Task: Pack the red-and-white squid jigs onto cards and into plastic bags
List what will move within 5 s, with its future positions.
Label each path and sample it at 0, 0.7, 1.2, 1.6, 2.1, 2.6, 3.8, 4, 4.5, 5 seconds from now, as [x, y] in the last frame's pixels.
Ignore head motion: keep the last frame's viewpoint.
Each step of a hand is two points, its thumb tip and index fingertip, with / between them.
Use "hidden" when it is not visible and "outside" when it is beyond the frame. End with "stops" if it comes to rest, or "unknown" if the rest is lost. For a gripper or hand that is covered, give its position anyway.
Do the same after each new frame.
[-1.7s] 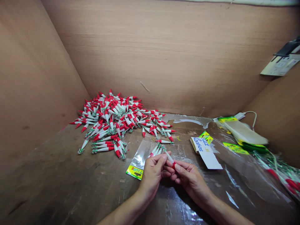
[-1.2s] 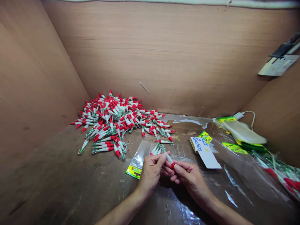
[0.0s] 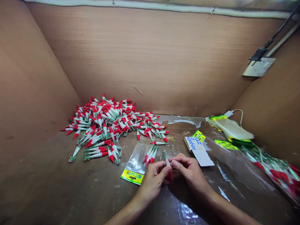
white folded card with blue writing: [199, 151] [199, 151] [199, 151] [199, 151] [199, 151] [199, 151] [172, 169] [169, 168] [162, 168] [162, 163]
red-and-white squid jig: [168, 166] [172, 170] [172, 169] [165, 161] [170, 154] [173, 150] [184, 166] [204, 154] [200, 185] [166, 168]
left hand: [173, 166]/[175, 171] [174, 167]/[176, 182] [174, 167]/[177, 179] [166, 159]/[172, 158] [157, 152]/[164, 155] [165, 160]/[164, 152] [165, 164]/[168, 150] [158, 167]/[159, 147] [152, 168]/[153, 149] [148, 174]/[158, 151]
right hand: [173, 161]/[169, 160] [173, 164]/[172, 169] [174, 160]/[174, 170] [170, 166]/[165, 162] [173, 162]/[167, 163] [177, 155]/[174, 157] [191, 176]/[186, 174] [205, 166]/[199, 161] [216, 199]/[209, 189] [172, 171]/[172, 174]

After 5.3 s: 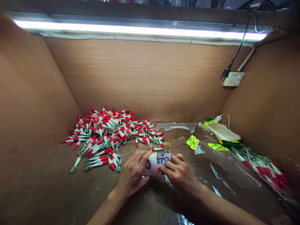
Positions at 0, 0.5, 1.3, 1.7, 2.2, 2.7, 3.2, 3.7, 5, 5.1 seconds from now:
white folded card with blue writing: [157, 164] [151, 154] [147, 155] [132, 142] [142, 150] [135, 149] [135, 145] [138, 147] [155, 164] [154, 163]
red-and-white squid jig: [159, 170] [152, 161] [141, 152] [135, 148] [144, 156] [141, 153] [138, 150] [140, 153] [157, 172] [156, 171]
red-and-white squid jig: hidden [165, 173] [143, 154] [133, 145] [143, 153] [139, 150] [136, 148] [139, 150] [156, 168] [155, 167]
red-and-white squid jig: hidden hidden hidden [148, 165] [153, 152] [141, 150] [136, 145] [139, 148] [156, 163] [155, 162]
red-and-white squid jig: [145, 159] [145, 159] [145, 159] [145, 159] [145, 159] [145, 159] [148, 156] [151, 152] [155, 158] [154, 158]
left hand: [144, 174]/[153, 152] [140, 165]/[143, 146] [139, 167]/[143, 147] [125, 155]/[122, 138] [132, 162]/[134, 143] [133, 159]/[131, 141] [129, 157]/[124, 140] [130, 160]/[128, 141] [141, 178]/[149, 155] [141, 177]/[148, 153]
right hand: [162, 171]/[160, 171] [171, 174]/[163, 168] [152, 162]/[147, 165] [154, 167]/[151, 168] [162, 153]/[157, 149] [145, 148]/[138, 149] [143, 162]/[139, 161] [160, 161]/[157, 161] [165, 150]/[159, 149] [178, 145]/[168, 145]

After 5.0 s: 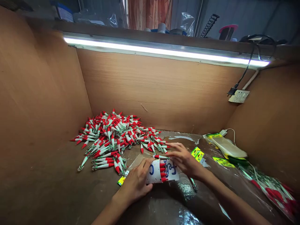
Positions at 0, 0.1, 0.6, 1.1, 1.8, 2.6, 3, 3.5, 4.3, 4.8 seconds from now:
white folded card with blue writing: [162, 171] [161, 170] [163, 175] [164, 176] [165, 177] [169, 178] [170, 182] [169, 186] [170, 191] [170, 191]
clear plastic bag with yellow header: [131, 169] [131, 169] [131, 169] [131, 169] [131, 169] [131, 169] [131, 169] [131, 169] [142, 165] [133, 171]
red-and-white squid jig: [164, 179] [163, 178] [166, 184] [168, 186] [169, 185] [175, 187] [176, 191] [177, 194] hidden hidden
red-and-white squid jig: [163, 174] [162, 174] [165, 179] [167, 180] [169, 181] [174, 181] [175, 185] [176, 189] hidden hidden
red-and-white squid jig: [163, 170] [161, 169] [165, 174] [167, 176] [168, 176] [173, 176] [174, 180] [175, 183] hidden hidden
red-and-white squid jig: [162, 165] [161, 164] [164, 170] [167, 171] [168, 171] [172, 171] [174, 175] [174, 179] hidden hidden
red-and-white squid jig: [193, 182] [193, 182] [196, 170] [177, 167] [173, 165] [176, 165] [175, 169] [175, 173] hidden hidden
left hand: [148, 184]/[156, 161] [147, 182]/[156, 159] [149, 187]/[158, 161] [150, 188]/[160, 162] [152, 188]/[161, 162] [157, 191]/[163, 163] [158, 195]/[165, 167] [162, 202]/[167, 173] [152, 180]/[151, 173] [149, 180]/[148, 183]
right hand: [172, 157]/[166, 156] [185, 154]/[175, 153] [197, 169]/[194, 170] [180, 164]/[179, 168] [171, 166]/[173, 166] [176, 166]/[175, 167] [177, 169]/[175, 171] [175, 175]/[170, 169] [155, 161]/[153, 162] [148, 163]/[144, 154]

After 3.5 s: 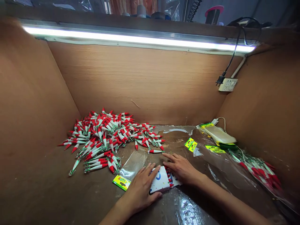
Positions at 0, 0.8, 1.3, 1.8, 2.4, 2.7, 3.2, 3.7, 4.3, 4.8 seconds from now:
white folded card with blue writing: [164, 179] [166, 183] [166, 183] [166, 183] [166, 183] [175, 182] [201, 181] [189, 179] [176, 184] [178, 185]
clear plastic bag with yellow header: [130, 170] [132, 163] [127, 169] [138, 181] [138, 177] [136, 178] [140, 191] [144, 198] [138, 203] [140, 202]
red-and-white squid jig: [171, 186] hidden hidden hidden hidden hidden hidden [185, 169] [169, 174] [171, 173]
red-and-white squid jig: [170, 181] hidden hidden hidden hidden hidden hidden [184, 174] [170, 179] [172, 178]
red-and-white squid jig: [169, 176] hidden hidden hidden hidden hidden hidden [184, 178] [171, 184] [173, 183]
red-and-white squid jig: [168, 172] hidden hidden hidden hidden hidden hidden [183, 182] [171, 189] [175, 188]
red-and-white squid jig: [167, 167] hidden hidden hidden hidden hidden hidden [183, 187] [170, 194] [174, 191]
left hand: [157, 195]/[161, 167] [147, 175]/[146, 169] [144, 176]/[144, 179] [142, 160]/[140, 164] [140, 157]/[142, 164] [139, 158]/[140, 164] [148, 170]/[145, 179] [153, 180]/[149, 190] [150, 178]/[144, 188] [152, 178]/[145, 188]
right hand: [170, 168]/[164, 163] [148, 158]/[147, 158] [142, 160]/[138, 152] [149, 159]/[151, 142] [160, 157]/[159, 150] [152, 207]/[149, 188] [199, 193]/[198, 183] [204, 193]/[191, 167] [194, 194]/[174, 172] [195, 194]/[176, 170]

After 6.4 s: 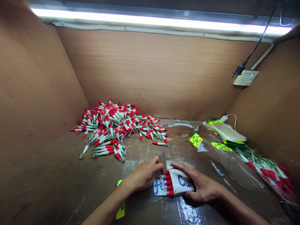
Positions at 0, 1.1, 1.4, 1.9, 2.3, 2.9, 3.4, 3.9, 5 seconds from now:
white folded card with blue writing: [173, 183] [172, 184] [170, 183] [175, 180] [142, 137] [162, 147] [187, 130] [198, 132] [198, 132]
clear plastic bag with yellow header: [138, 198] [138, 181] [139, 181] [141, 177] [148, 157] [160, 179] [159, 176] [160, 173] [164, 174]
red-and-white squid jig: [167, 173] hidden hidden hidden hidden [153, 182] [152, 179] [154, 176] [154, 173]
red-and-white squid jig: [168, 178] hidden hidden hidden hidden [157, 182] [155, 178] [157, 175] [158, 173]
red-and-white squid jig: [169, 182] hidden hidden hidden hidden [161, 181] [159, 178] [161, 174] [162, 173]
red-and-white squid jig: [170, 188] hidden hidden hidden hidden [164, 180] [163, 176] [164, 174] [166, 172]
red-and-white squid jig: [171, 194] hidden hidden hidden hidden [168, 179] [166, 176] [168, 173] [170, 172]
left hand: [160, 173]/[161, 173] [168, 175]/[171, 169] [164, 185]/[166, 163] [177, 203]/[178, 166] [156, 156]/[154, 135] [152, 167]/[166, 153] [157, 161]/[161, 143] [158, 150]/[163, 154] [155, 149]/[161, 147]
right hand: [192, 195]/[174, 164] [187, 198]/[171, 169] [186, 201]/[169, 181] [178, 196]/[169, 180] [184, 144]/[184, 122] [165, 141]/[163, 136] [180, 142]/[181, 134] [165, 148]/[163, 143] [207, 136]/[200, 131]

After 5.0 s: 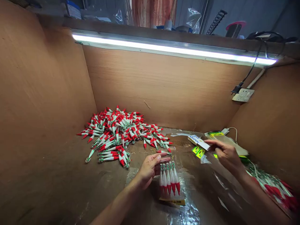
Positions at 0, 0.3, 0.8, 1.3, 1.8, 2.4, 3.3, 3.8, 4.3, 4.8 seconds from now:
white folded card with blue writing: [199, 142] [199, 142] [199, 142] [199, 142] [199, 142] [199, 142] [199, 142] [199, 142] [200, 140] [164, 160]
clear plastic bag with yellow header: [171, 181] [176, 190] [173, 188] [170, 200] [170, 196] [169, 200] [172, 207] [95, 174] [58, 170] [58, 170]
red-and-white squid jig: [161, 180] [166, 187] [163, 185] [161, 194] [160, 191] [159, 197] [163, 203] hidden hidden hidden
red-and-white squid jig: [165, 180] [169, 187] [166, 185] [164, 194] [163, 192] [163, 197] [167, 203] hidden hidden hidden
red-and-white squid jig: [169, 180] [173, 187] [170, 185] [168, 194] [167, 192] [167, 196] [170, 203] hidden hidden hidden
red-and-white squid jig: [172, 179] [177, 187] [174, 185] [172, 194] [171, 192] [171, 196] [175, 202] hidden hidden hidden
red-and-white squid jig: [177, 179] [181, 187] [178, 185] [176, 194] [175, 192] [175, 197] [179, 202] hidden hidden hidden
left hand: [163, 156]/[167, 154] [169, 161]/[172, 159] [170, 165]/[169, 168] [167, 173]/[166, 175] [166, 181]/[168, 168] [167, 189]/[171, 180] [172, 197]/[168, 184] [102, 157]/[98, 148] unknown
right hand: [211, 146]/[204, 141] [179, 164]/[177, 166] [173, 165]/[173, 167] [171, 173]/[171, 176] [171, 173]/[169, 174] [180, 183]/[170, 178] [177, 190]/[177, 183] [186, 171]/[181, 162] [206, 145]/[207, 139] [171, 160]/[169, 165]

